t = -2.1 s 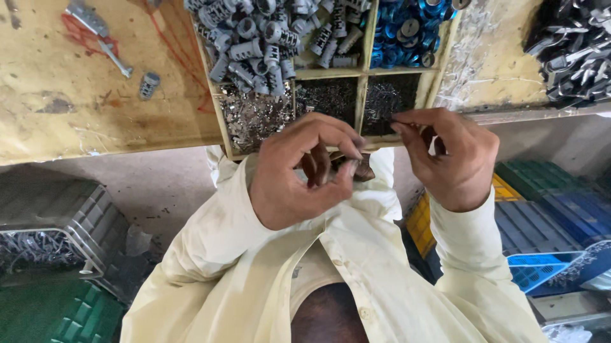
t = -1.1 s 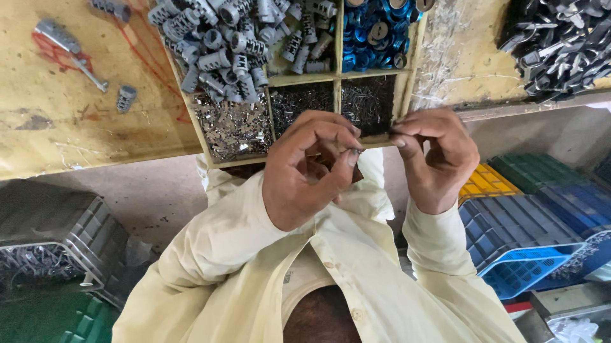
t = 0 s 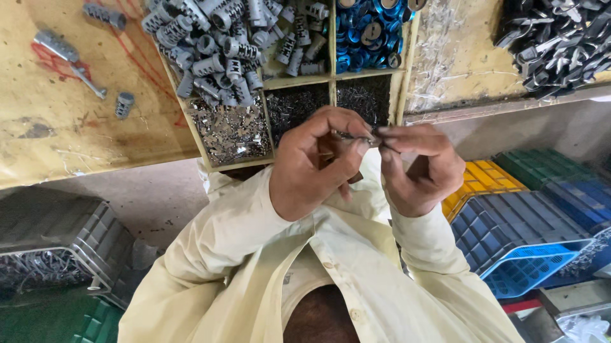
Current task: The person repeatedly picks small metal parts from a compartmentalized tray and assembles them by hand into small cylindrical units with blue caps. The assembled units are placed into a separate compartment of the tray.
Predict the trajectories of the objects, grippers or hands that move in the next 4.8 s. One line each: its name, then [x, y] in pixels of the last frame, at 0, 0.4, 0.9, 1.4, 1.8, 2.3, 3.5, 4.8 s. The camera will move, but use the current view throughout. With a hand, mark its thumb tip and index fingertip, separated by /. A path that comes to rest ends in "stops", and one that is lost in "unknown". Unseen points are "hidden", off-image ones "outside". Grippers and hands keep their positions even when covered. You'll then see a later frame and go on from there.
grey slotted lock cylinder: hidden hidden hidden hidden hidden hidden [306, 166] [327, 156]
small stack of metal lock wafers: [368, 141] [380, 153] [379, 154] [350, 186] [268, 207] [235, 158] [285, 168] hidden
left hand: [359, 153]/[363, 140] [370, 162]/[383, 149] [364, 158]/[382, 155] [336, 196]/[340, 186] [256, 213]/[264, 201] [236, 166]/[221, 157] [289, 183]/[269, 169] [317, 173]/[333, 140]
right hand: [381, 138]/[395, 138] [388, 158]/[401, 154] [392, 164]/[402, 157] [344, 189]/[361, 169] [278, 226]/[272, 204] [299, 45]/[292, 26] [309, 164]/[301, 153] [353, 152]/[365, 137]

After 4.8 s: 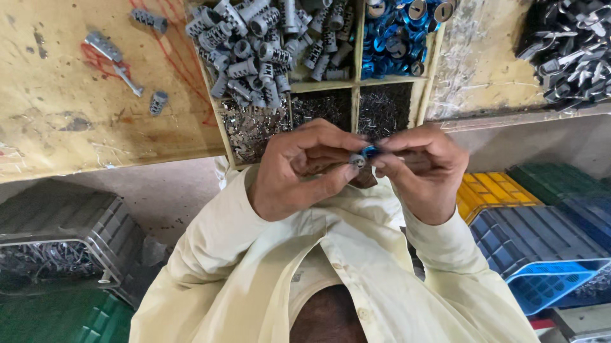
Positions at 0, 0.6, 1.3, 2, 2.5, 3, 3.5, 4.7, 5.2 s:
grey slotted lock cylinder: [357, 160] [348, 187] [367, 177] [342, 184] [408, 136] [486, 79] stops
blue metal lock cap: [369, 152] [358, 188] [378, 182] [352, 185] [409, 135] [477, 75] stops
pair of black-headed keys on a ring: hidden hidden [413, 166] [381, 171] [499, 79] [476, 56] stops
small stack of metal lock wafers: hidden hidden hidden hidden hidden hidden hidden [301, 156] [329, 163]
left hand: [351, 174]/[368, 144] [368, 202]/[378, 176] [384, 189]/[399, 171] [353, 195]/[361, 178] [317, 175]/[314, 156] [269, 153]/[260, 138] [262, 152]/[253, 143] [294, 160]/[289, 148] [314, 169]/[322, 153]
right hand: [381, 158]/[394, 144] [389, 181]/[399, 164] [437, 185]/[460, 158] [373, 187]/[398, 181] [504, 98]/[533, 94] [316, 134]/[312, 124] [325, 141]/[330, 134] [339, 153]/[345, 147] [344, 160]/[343, 156]

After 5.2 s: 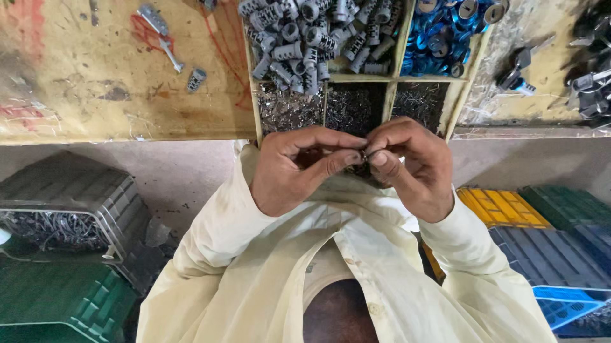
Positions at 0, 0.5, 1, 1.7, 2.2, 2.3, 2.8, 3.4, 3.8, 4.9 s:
grey slotted lock cylinder: hidden hidden hidden hidden hidden hidden hidden hidden [365, 147] [383, 145]
small stack of metal lock wafers: [363, 155] [354, 157] [389, 155] [431, 154] [431, 146] [431, 146] [424, 144] [339, 151] [353, 168] hidden
left hand: [348, 159]/[358, 144] [350, 164]/[354, 151] [386, 163]/[388, 155] [423, 158]/[429, 153] [416, 150]/[429, 146] [417, 149]/[429, 146] [410, 146]/[423, 140] [333, 161]/[338, 148] [344, 172]/[344, 159] [370, 161]/[371, 140]
right hand: [377, 155]/[376, 150] [400, 126]/[418, 114] [438, 135]/[445, 133] [457, 152]/[472, 148] [435, 148]/[454, 152] [434, 149]/[452, 152] [428, 148]/[445, 150] [374, 102]/[379, 86] [370, 158]/[361, 131] [382, 145]/[396, 136]

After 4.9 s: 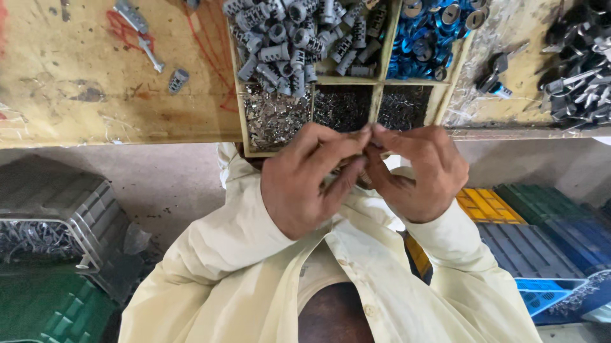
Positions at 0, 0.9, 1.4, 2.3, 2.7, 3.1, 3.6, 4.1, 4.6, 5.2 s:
grey slotted lock cylinder: [503, 92] [503, 92] [503, 92] [496, 73] [358, 104] [348, 130] hidden hidden hidden hidden
blue metal lock cap: [495, 89] [495, 89] [495, 89] [506, 78] [367, 119] [352, 138] hidden hidden hidden hidden
pair of black-headed keys on a ring: [496, 70] [496, 70] [496, 70] [527, 93] [385, 148] [360, 160] [377, 152] hidden hidden hidden
grey slotted lock cylinder: [368, 148] [361, 151] [360, 152] [371, 170] [363, 171] [342, 170] [354, 180] hidden hidden hidden
blue metal lock cap: hidden [395, 123] [368, 158] [384, 174] [372, 174] [350, 172] [360, 170] hidden hidden hidden
left hand: [355, 164]/[356, 143] [349, 172]/[364, 135] [348, 169]/[359, 136] [371, 186]/[386, 163] [360, 180]/[376, 161] [338, 180]/[347, 167] [299, 208]/[301, 176] [272, 155]/[266, 143] [267, 140]/[269, 127] [323, 171]/[330, 159]
right hand: [367, 148]/[380, 139] [399, 119]/[415, 113] [379, 159]/[386, 146] [532, 92]/[569, 89] [387, 175]/[428, 153] [376, 190]/[385, 169] [390, 118]/[410, 100] [340, 138]/[342, 128] [334, 144]/[335, 135] [351, 169]/[351, 161]

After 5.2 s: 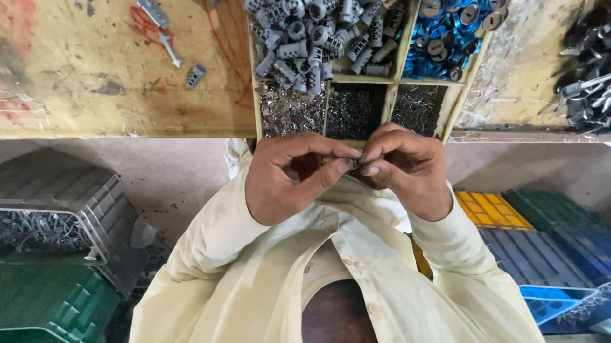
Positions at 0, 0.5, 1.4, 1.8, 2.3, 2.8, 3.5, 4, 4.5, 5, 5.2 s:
small stack of metal lock wafers: [355, 164] [367, 155] [376, 147] [377, 151] [369, 163] [369, 158] [383, 137] [391, 132] [367, 157] [319, 155] [325, 150]
left hand: [344, 168]/[351, 156] [350, 166]/[358, 149] [359, 164]/[371, 148] [365, 164]/[375, 148] [356, 171]/[365, 162] [356, 168]/[361, 154] [373, 143]/[381, 134] [377, 138]/[388, 129] [358, 165]/[360, 157] [313, 162]/[320, 156] [317, 157]/[324, 145]
right hand: [370, 169]/[371, 160] [384, 155]/[375, 158] [389, 146]/[368, 145] [387, 150]/[378, 143] [377, 165]/[379, 157] [378, 166]/[398, 146] [422, 143]/[434, 136] [397, 146]/[419, 148] [376, 160]/[389, 156] [343, 172]/[337, 140] [359, 65]/[368, 42]

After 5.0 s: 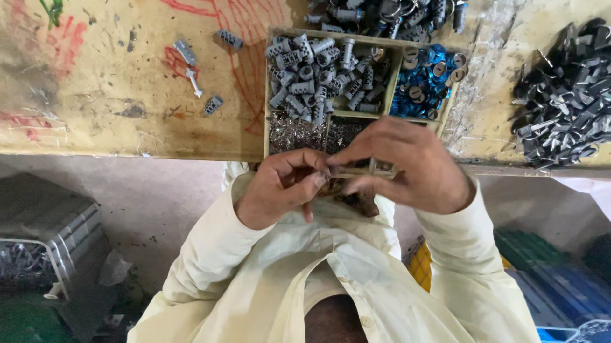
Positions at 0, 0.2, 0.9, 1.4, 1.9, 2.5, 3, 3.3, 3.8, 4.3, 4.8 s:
grey slotted lock cylinder: hidden hidden [367, 99] [369, 179] [384, 166] [378, 183] [384, 177] [388, 173] [386, 202] [389, 182] [369, 169]
blue metal lock cap: hidden hidden hidden hidden hidden hidden [388, 174] [385, 180] [397, 205] [400, 187] [380, 172]
pair of black-headed keys on a ring: hidden hidden hidden hidden hidden hidden hidden hidden hidden [528, 171] [419, 175]
pair of black-headed keys on a ring: hidden hidden hidden hidden hidden hidden hidden hidden hidden [454, 97] [198, 84]
small stack of metal lock wafers: [327, 172] [332, 168] [338, 156] [360, 177] hidden hidden hidden hidden hidden hidden hidden
left hand: [321, 179]/[327, 174] [325, 174]/[331, 164] [333, 163]/[332, 152] [357, 186]/[348, 176] [373, 183]/[376, 161] [365, 199]/[375, 181] [377, 187]/[388, 166] [377, 184]/[386, 159] [390, 216]/[399, 189] [389, 193]/[400, 176] [369, 178]/[377, 164]
right hand: [349, 185]/[345, 157] [361, 101]/[369, 83] [367, 116]/[387, 103] [378, 179]/[380, 167] [382, 169]/[393, 159] [438, 104]/[440, 102] [397, 183]/[407, 169] [394, 184]/[393, 174] [400, 208]/[396, 183] [546, 167]/[562, 158] [415, 180]/[423, 170]

